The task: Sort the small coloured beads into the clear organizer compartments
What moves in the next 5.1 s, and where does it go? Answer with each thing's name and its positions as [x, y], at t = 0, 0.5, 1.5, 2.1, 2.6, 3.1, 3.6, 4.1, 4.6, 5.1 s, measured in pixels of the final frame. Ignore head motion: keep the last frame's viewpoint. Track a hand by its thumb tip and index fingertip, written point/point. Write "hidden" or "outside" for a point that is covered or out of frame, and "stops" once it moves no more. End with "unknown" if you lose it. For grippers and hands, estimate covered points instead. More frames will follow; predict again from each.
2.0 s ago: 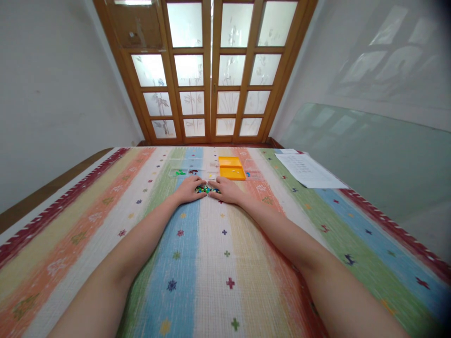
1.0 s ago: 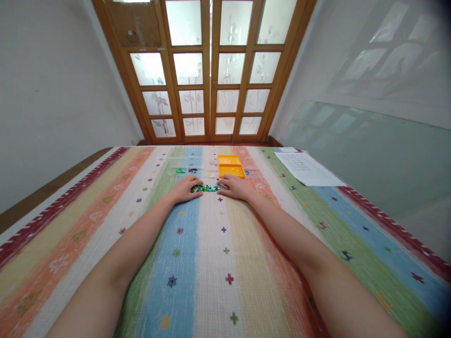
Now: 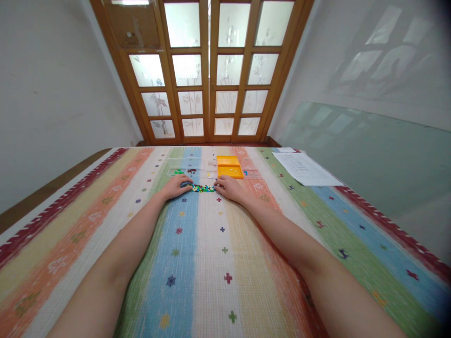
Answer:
small blue bead: hidden [216, 184] [241, 166] [244, 170] hidden hidden hidden hidden hidden hidden
small white bead: hidden hidden hidden hidden hidden [221, 186] [222, 184] [227, 176] [235, 168] [232, 169]
left hand: [192, 188]/[194, 185] [194, 192]/[196, 183] [201, 195]/[203, 185] [199, 192]/[201, 185] stops
right hand: [215, 187]/[215, 187] [216, 187]/[215, 188] [243, 169]/[241, 168] [249, 168]/[245, 167] [218, 193]/[218, 187] [224, 188]/[221, 188] [223, 184]/[223, 186] [229, 171]/[230, 174] [235, 167]/[237, 168] [234, 171]/[232, 169]

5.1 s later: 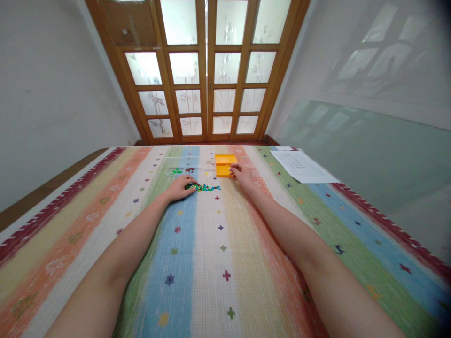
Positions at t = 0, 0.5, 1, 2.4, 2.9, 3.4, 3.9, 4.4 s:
small blue bead: hidden hidden hidden hidden [220, 185] [248, 165] [252, 165] [245, 167]
right hand: [232, 170]/[230, 168] [219, 184]/[215, 185] [217, 186]/[215, 186] [223, 180]/[222, 182] [223, 184]/[222, 185] [250, 166]/[247, 165] [254, 164]/[251, 164] [249, 165]/[245, 165]

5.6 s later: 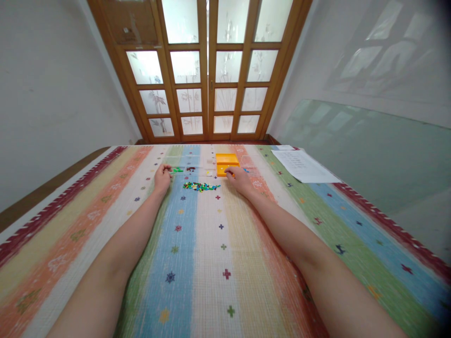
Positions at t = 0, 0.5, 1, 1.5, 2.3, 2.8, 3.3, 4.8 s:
small green bead: hidden hidden hidden [187, 183] [173, 172] hidden hidden hidden
left hand: [168, 171]/[171, 168] [172, 172]/[174, 165] [183, 183]/[187, 183] [186, 184]/[187, 185] [171, 174]/[174, 172] [172, 172]/[172, 165] [188, 184]/[188, 183] [194, 181]/[196, 182]
right hand: [228, 174]/[225, 173] [228, 175]/[224, 175] [227, 175]/[224, 175] [227, 176]/[223, 176] [227, 176]/[223, 177] [226, 177]/[222, 177] [223, 179]/[220, 180] [220, 196]/[219, 194]

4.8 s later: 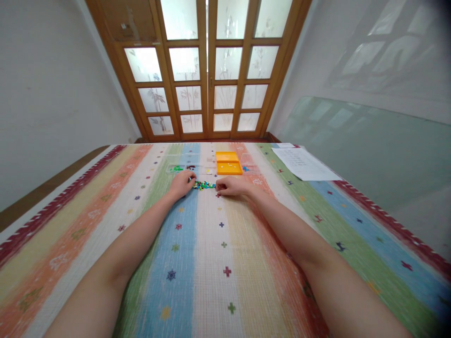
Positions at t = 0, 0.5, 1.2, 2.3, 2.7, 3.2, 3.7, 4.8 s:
small white bead: [217, 191] [232, 165] hidden hidden hidden hidden hidden hidden
small yellow bead: hidden hidden hidden [206, 187] [213, 165] hidden hidden hidden
left hand: [194, 180]/[196, 181] [195, 180]/[196, 182] [197, 187]/[201, 188] [200, 189]/[200, 188] [200, 188]/[201, 188] [197, 183]/[198, 185] [194, 180]/[195, 181] [191, 181]/[193, 181]
right hand: [220, 194]/[220, 192] [233, 168]/[232, 166] [220, 175]/[217, 176] [208, 187]/[207, 189] [215, 167]/[214, 168] [205, 182]/[202, 183] [201, 188]/[199, 188] [200, 185]/[199, 185]

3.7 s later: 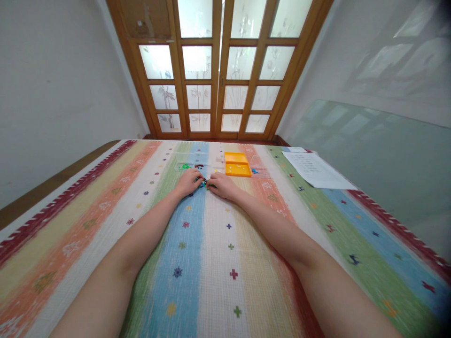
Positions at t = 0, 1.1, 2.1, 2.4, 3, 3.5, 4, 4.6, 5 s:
small yellow bead: hidden [206, 183] [220, 169] [220, 169] hidden hidden hidden hidden hidden
right hand: [209, 187]/[207, 188] [208, 184]/[207, 184] [221, 169]/[221, 171] [223, 169]/[222, 170] [226, 180]/[225, 180] [223, 167]/[222, 167] [224, 168]/[222, 168] [221, 174]/[218, 174] [214, 184]/[211, 184]

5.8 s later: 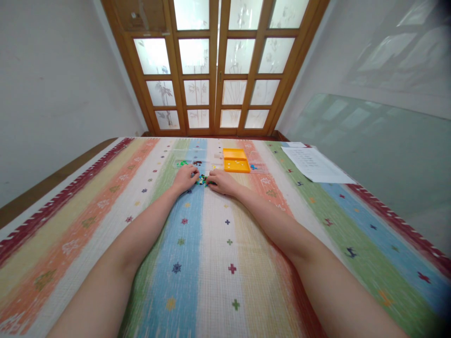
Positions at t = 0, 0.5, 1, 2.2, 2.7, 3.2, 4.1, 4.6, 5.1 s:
small yellow bead: [206, 182] [219, 164] [221, 162] hidden hidden hidden hidden hidden hidden
small green bead: hidden hidden hidden [195, 174] [185, 165] [179, 162] hidden hidden hidden
small white bead: hidden hidden hidden hidden hidden hidden hidden [225, 178] [235, 159]
left hand: [199, 174]/[199, 176] [200, 174]/[200, 177] [200, 175]/[200, 177] [195, 177]/[196, 177] [184, 169]/[186, 167] [178, 164]/[179, 159] [189, 170]/[193, 168] [195, 173]/[199, 173] [195, 175]/[197, 175]
right hand: [210, 185]/[207, 186] [221, 166]/[219, 167] [223, 162]/[221, 162] [219, 169]/[218, 169] [218, 170]/[217, 170] [217, 171]/[216, 171] [232, 182]/[227, 181] [231, 181]/[228, 181] [237, 162]/[236, 161]

